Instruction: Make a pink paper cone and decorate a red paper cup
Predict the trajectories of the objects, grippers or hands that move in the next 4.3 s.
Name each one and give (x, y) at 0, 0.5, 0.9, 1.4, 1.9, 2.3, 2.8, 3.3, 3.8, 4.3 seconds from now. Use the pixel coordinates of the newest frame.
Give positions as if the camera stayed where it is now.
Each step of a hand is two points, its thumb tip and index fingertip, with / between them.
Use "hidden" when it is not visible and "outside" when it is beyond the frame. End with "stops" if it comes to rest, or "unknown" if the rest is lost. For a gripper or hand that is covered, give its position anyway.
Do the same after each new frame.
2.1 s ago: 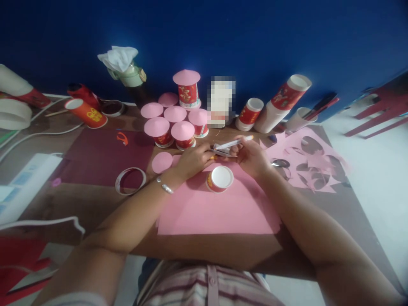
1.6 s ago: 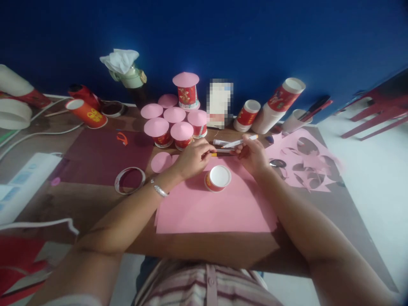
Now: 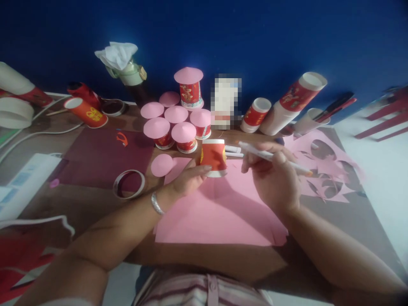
white marker with orange end: (273, 159) (253, 190) (251, 193) (249, 199) stops
left hand: (214, 166)/(217, 158) (214, 165)/(220, 160) (209, 158)/(220, 155) (210, 159)/(222, 162) (208, 157)/(220, 160) stops
right hand: (275, 150)/(258, 151) (231, 184)/(232, 183) (230, 184)/(227, 183) (229, 186)/(228, 187) stops

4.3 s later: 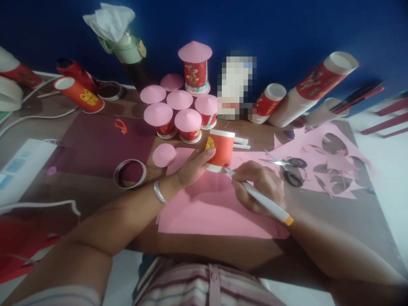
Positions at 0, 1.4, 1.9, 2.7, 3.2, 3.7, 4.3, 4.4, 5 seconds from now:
left hand: (215, 146)/(228, 143) (217, 150)/(228, 155) (217, 149)/(228, 146) (217, 148)/(227, 147) (215, 147)/(227, 150) (214, 146)/(227, 145) stops

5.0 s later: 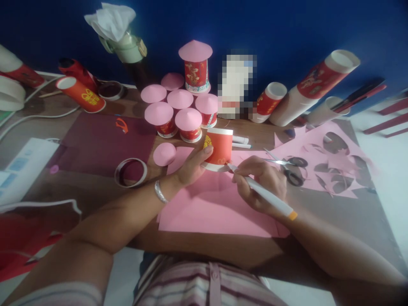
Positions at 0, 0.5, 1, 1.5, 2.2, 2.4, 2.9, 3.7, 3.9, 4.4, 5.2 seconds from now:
white marker with orange end: (261, 190) (261, 191) (261, 192) (260, 193) (260, 193) (259, 192) (261, 195) (270, 194) (269, 189) (256, 198) (257, 193)
right hand: (236, 174)/(237, 179) (237, 175)/(239, 179) (236, 175)/(237, 179) (234, 176)/(234, 181) (236, 178)/(237, 181) (234, 177)/(235, 181) (236, 179)/(236, 184) (240, 179)/(241, 182) (240, 177)/(242, 178) (231, 184)/(230, 187) (235, 177)/(236, 181)

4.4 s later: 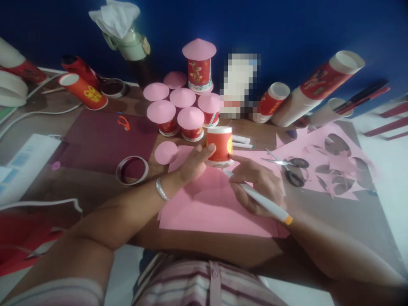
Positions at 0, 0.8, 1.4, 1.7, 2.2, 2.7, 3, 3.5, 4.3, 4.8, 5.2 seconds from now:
left hand: (216, 144)/(226, 143) (217, 144)/(227, 145) (217, 145)/(227, 145) (217, 145)/(230, 145) (216, 145)/(229, 145) (216, 145)/(229, 144) (216, 145)/(229, 141) (215, 144)/(227, 143) (216, 147)/(225, 149) (217, 148)/(227, 151) (216, 147)/(226, 147)
right hand: (233, 184)/(232, 186) (236, 177)/(237, 180) (236, 177)/(236, 181) (235, 178)/(236, 181) (235, 176)/(235, 180) (235, 177)/(235, 181) (237, 180)/(237, 185) (235, 180)/(236, 183) (232, 179)/(233, 183) (233, 176)/(233, 180) (234, 175)/(234, 180)

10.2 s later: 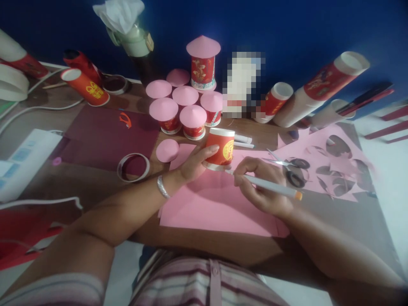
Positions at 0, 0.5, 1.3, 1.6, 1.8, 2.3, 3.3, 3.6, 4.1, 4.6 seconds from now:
left hand: (218, 145)/(229, 146) (216, 140)/(226, 135) (222, 145)/(222, 146) (222, 144)/(224, 141) (222, 144)/(222, 140) (221, 143)/(224, 140) (222, 144)/(223, 143) stops
right hand: (238, 175)/(238, 181) (240, 175)/(239, 177) (236, 180)/(236, 183) (239, 175)/(239, 177) (238, 172)/(240, 172) (238, 173)/(239, 174) (236, 171)/(236, 176) stops

